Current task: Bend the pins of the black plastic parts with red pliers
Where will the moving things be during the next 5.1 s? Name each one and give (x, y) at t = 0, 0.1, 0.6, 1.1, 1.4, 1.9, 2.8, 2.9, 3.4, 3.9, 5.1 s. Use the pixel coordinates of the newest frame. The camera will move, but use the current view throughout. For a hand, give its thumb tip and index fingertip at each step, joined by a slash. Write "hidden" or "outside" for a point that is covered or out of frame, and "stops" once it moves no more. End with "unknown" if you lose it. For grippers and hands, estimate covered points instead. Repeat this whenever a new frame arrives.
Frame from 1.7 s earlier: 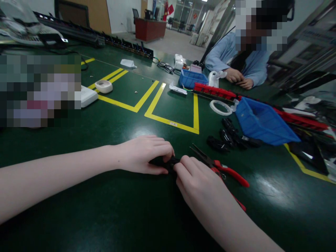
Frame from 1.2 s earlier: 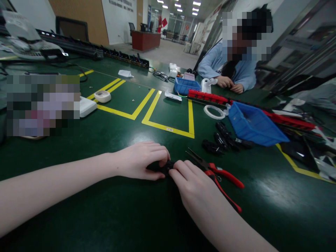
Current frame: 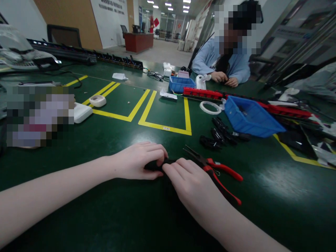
black plastic part with pins: (160, 165) (161, 166) (162, 165) (168, 164) (165, 162) (166, 166) (166, 168) stops
red and black needle-nose pliers: (209, 166) (209, 166) (209, 166) (209, 166) (210, 167) (211, 178) (207, 186) (205, 189) (203, 191) (202, 192) (214, 186)
left hand: (160, 172)/(158, 166) (160, 172)/(158, 166) (160, 171)/(168, 162) (161, 168)/(166, 162) (161, 169)/(163, 163) (160, 165)/(167, 162) (162, 173)/(165, 169) (162, 174)/(165, 169) (161, 175)/(166, 170) (161, 175)/(165, 171) (161, 174)/(168, 169)
right hand: (171, 172)/(164, 174) (170, 172)/(164, 174) (175, 170)/(170, 173) (195, 173)/(187, 160) (216, 186)/(220, 163) (216, 192)/(218, 170) (215, 199)/(219, 176) (214, 200)/(216, 176) (212, 204)/(213, 181) (212, 204)/(213, 182) (220, 200)/(224, 177)

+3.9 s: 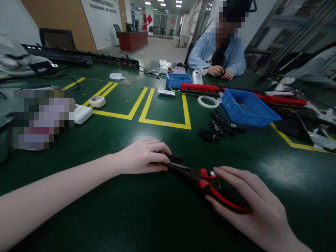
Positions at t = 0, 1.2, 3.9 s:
black plastic part with pins: (170, 161) (170, 163) (162, 167)
red and black needle-nose pliers: (205, 180) (215, 174) hidden
left hand: (165, 168)/(168, 164) (164, 166)/(171, 162) (164, 184)/(172, 159)
right hand: (215, 191)/(214, 170) (221, 186)/(224, 165) unknown

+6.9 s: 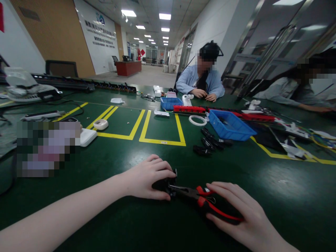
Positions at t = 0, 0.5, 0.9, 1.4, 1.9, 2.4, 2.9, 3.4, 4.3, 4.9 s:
black plastic part with pins: (165, 185) (169, 189) (171, 187) (173, 185) stops
red and black needle-nose pliers: (202, 197) (204, 198) (205, 196) (206, 192) stops
left hand: (168, 199)/(176, 179) (168, 193)/(176, 186) (166, 190)/(176, 186) (166, 185)/(178, 181) stops
right hand: (212, 208)/(207, 185) (214, 209)/(209, 185) (215, 206)/(211, 184) (215, 204)/(211, 181) stops

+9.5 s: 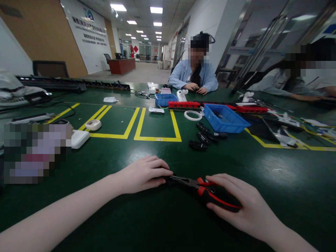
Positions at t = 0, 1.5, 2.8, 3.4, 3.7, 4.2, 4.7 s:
left hand: (163, 180)/(173, 175) (158, 176)/(170, 176) (163, 192)/(169, 182) (161, 187)/(166, 181) (160, 183)/(170, 176) (160, 185)/(170, 178) (161, 185)/(172, 179)

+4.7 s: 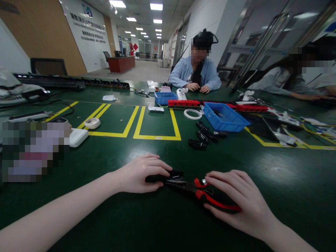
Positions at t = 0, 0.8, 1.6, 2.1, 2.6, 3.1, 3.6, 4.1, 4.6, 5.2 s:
red and black needle-nose pliers: (200, 190) (198, 187) (198, 187) (198, 185) (197, 185) (197, 185) (199, 183) (196, 181) (195, 183) (196, 184)
left hand: (160, 183)/(171, 178) (161, 184)/(171, 177) (162, 186)/(172, 177) (162, 184)/(169, 178) (163, 181)/(166, 176) (161, 180)/(169, 170) (159, 177)/(172, 168) (161, 179)/(173, 170) (163, 186)/(172, 173) (161, 181)/(170, 173)
right hand: (210, 197)/(205, 178) (209, 195)/(204, 176) (208, 195)/(205, 176) (208, 196)/(205, 176) (207, 194)/(204, 176) (208, 193)/(204, 176) (208, 192)/(206, 172) (205, 191)/(202, 171) (204, 193)/(200, 174) (205, 194)/(203, 175)

